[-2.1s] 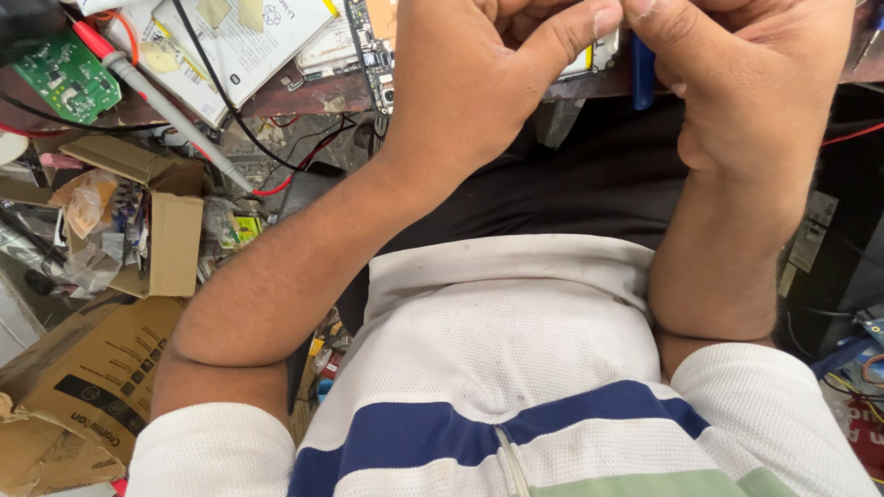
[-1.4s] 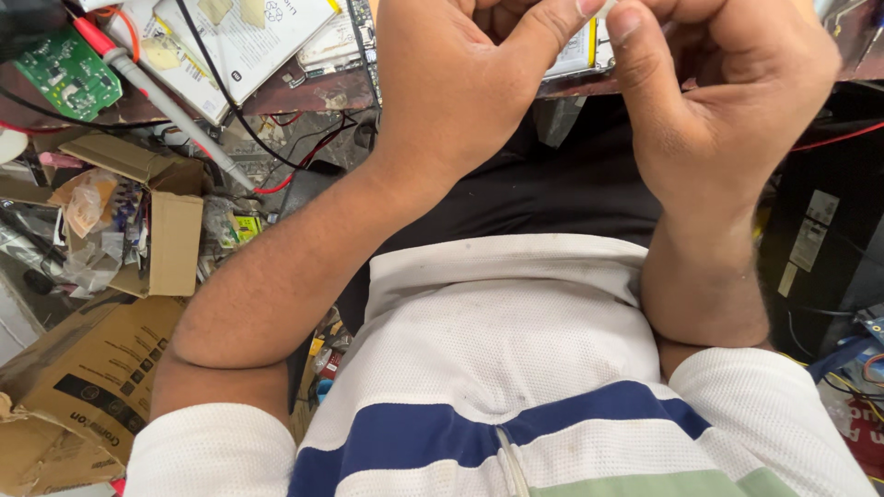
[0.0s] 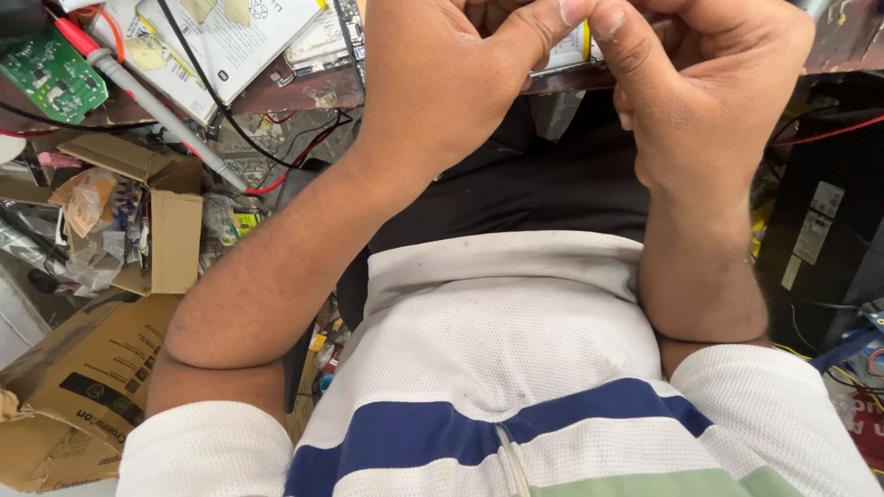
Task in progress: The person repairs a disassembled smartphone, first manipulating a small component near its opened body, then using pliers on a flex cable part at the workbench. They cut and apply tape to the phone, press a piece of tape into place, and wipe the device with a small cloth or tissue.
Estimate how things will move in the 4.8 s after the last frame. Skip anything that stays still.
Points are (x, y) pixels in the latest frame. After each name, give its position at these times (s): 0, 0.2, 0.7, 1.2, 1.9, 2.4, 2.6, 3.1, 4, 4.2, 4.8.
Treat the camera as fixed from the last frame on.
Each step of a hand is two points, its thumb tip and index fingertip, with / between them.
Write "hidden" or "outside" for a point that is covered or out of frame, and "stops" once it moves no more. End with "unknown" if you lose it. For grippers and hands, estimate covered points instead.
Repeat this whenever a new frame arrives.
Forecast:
small tape-wrapped component with red wires: hidden (593, 17) (609, 12) (597, 5) (609, 12) (607, 20) (612, 15) (620, 9) outside (591, 3) (586, 2)
left hand: outside/(550, 30) outside/(555, 26) (578, 16)/outside (552, 21)/outside (596, 26)/outside (588, 33)/outside (587, 40)/(595, 12) (581, 36)/(597, 14) (574, 15)/(577, 4) (564, 18)/outside (581, 9)/outside
right hand: (601, 3)/outside (604, 5)/(600, 2) outside/(621, 23) (621, 3)/(618, 14) (613, 24)/outside (616, 39)/(635, 16) (615, 35)/(631, 17) (626, 23)/(641, 11) (614, 26)/outside (589, 39)/outside (589, 35)/outside

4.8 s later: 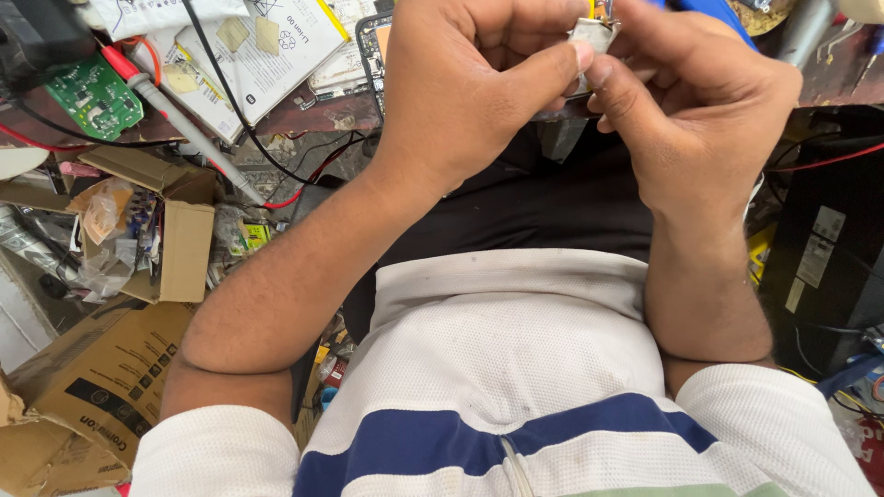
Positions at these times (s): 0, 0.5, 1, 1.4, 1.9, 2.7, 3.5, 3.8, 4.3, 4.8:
small tape-wrapped component with red wires: (591, 36) (569, 32) hidden hidden hidden hidden (516, 74) (516, 74) (516, 74) hidden
roll of masking tape: hidden hidden (848, 11) (788, 45) (745, 56) (754, 49) (765, 44) (760, 66) hidden hidden
strip of masking tape: hidden hidden hidden hidden hidden (688, 190) (606, 179) (483, 105) (519, 148) (547, 182)
left hand: (586, 42)/(588, 32) (558, 43)/(558, 24) (543, 43)/(536, 9) (661, 156)/(700, 76) (638, 129)/(651, 91) (631, 195)/(620, 183) (661, 155)/(593, 172) (588, 55)/(491, 74) outside (579, 162)/(552, 155)
right hand: (593, 65)/(623, 11) (586, 52)/(601, 18) (825, 68)/(862, 31) (645, 122)/(690, 108) (598, 130)/(648, 94) (650, 141)/(718, 86) (654, 136)/(675, 98) (625, 148)/(669, 123) (809, 35)/(807, 35) (566, 173)/(570, 157)

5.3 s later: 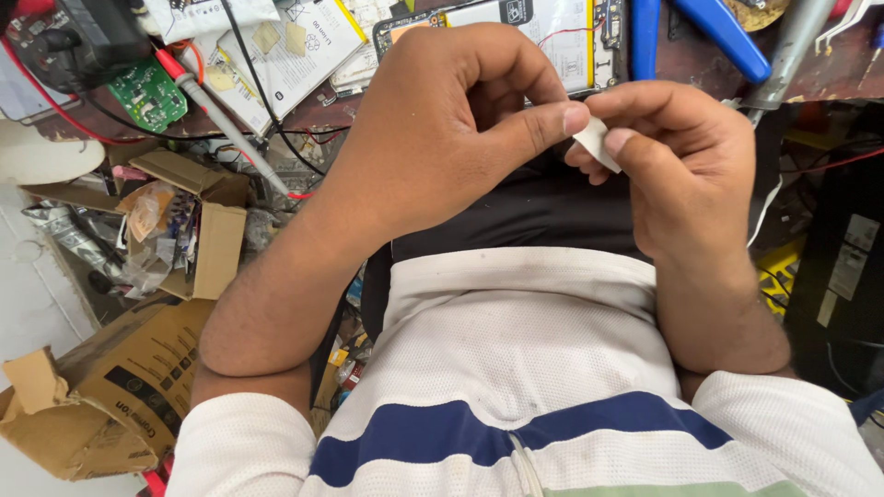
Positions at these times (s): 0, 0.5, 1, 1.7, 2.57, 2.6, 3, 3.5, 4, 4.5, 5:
small tape-wrapped component with red wires: hidden hidden (538, 74) (550, 60) (561, 75) (562, 77) (577, 93) (579, 96) (575, 79) (568, 96) (578, 88)
strip of masking tape: (597, 142) (637, 68) (615, 124) (598, 126) (625, 70) (626, 73) (640, 79) (608, 84) (581, 103) (589, 90) (597, 87)
left hand: (572, 117)/(543, 116) (531, 74)/(499, 46) (531, 82)/(509, 75) (540, 75)/(548, 36) (562, 90)/(568, 47) (563, 95)/(569, 52) (580, 115)/(582, 70) (579, 113)/(591, 78) (585, 89)/(585, 89) (560, 67)/(566, 38) (579, 81)/(585, 75)
right hand: (608, 130)/(600, 107) (626, 104)/(651, 71) (595, 125)/(636, 125) (581, 120)/(614, 124) (625, 89)/(659, 34) (624, 89)/(667, 25) (643, 98)/(722, 17) (606, 102)/(680, 13) (599, 108)/(652, 26) (598, 117)/(678, 32) (595, 104)/(679, 35)

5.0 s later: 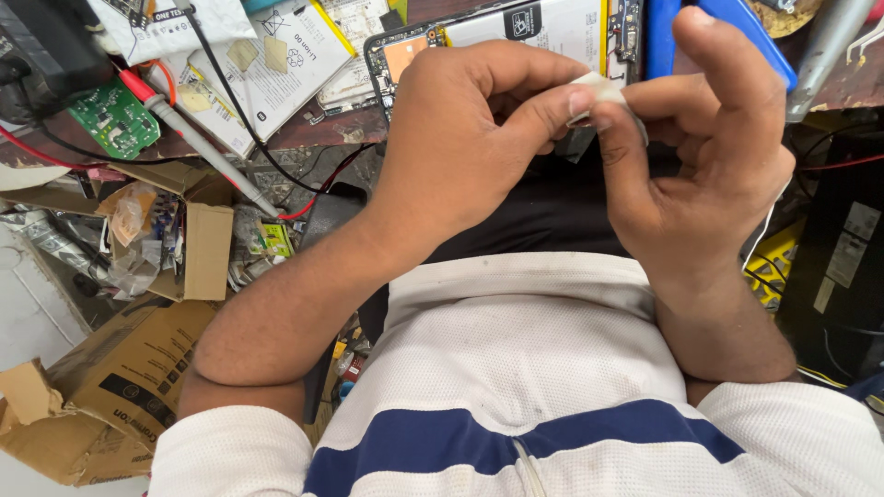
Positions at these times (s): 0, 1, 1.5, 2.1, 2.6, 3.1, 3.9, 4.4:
small tape-wrapped component with red wires: (586, 97) (568, 105) (564, 108) (569, 88) stops
strip of masking tape: (605, 94) (583, 96) (577, 98) (581, 77) (573, 79) (574, 80) hidden hidden
left hand: (585, 88)/(591, 80) (559, 81)/(572, 76) (556, 80)/(571, 79) (556, 65)/(568, 53) (572, 85)/(571, 67) (559, 68)/(566, 74) (556, 72)/(563, 73) (553, 53)/(555, 70)
right hand: (601, 110)/(696, 41) (595, 120)/(685, 14) (592, 107)/(673, 12) (581, 96)/(589, 88) (582, 98)/(580, 90) (577, 100)/(594, 80) (568, 103)/(581, 88) (603, 110)/(605, 72)

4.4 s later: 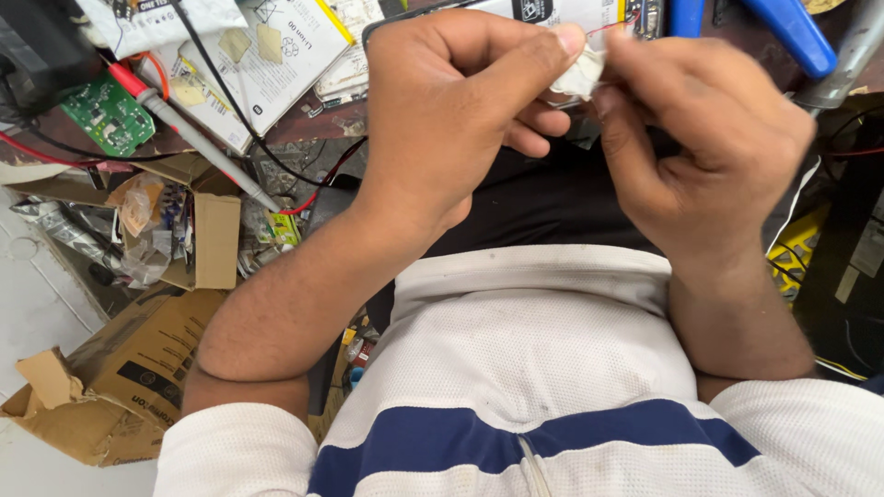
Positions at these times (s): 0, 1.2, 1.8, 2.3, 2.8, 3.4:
small tape-wrapped component with red wires: (579, 72) (634, 54) (624, 82) (610, 54) (607, 57) (596, 55)
left hand: (565, 36)/(566, 55) (563, 72)/(632, 22) (601, 104)/(628, 57) (596, 55)/(593, 36) (600, 68)/(603, 43) (579, 53)/(590, 38)
right hand: (618, 96)/(621, 56) (630, 54)/(625, 59) (642, 76)/(647, 64) (601, 68)/(628, 29) (615, 66)/(628, 53) (595, 46)/(611, 41)

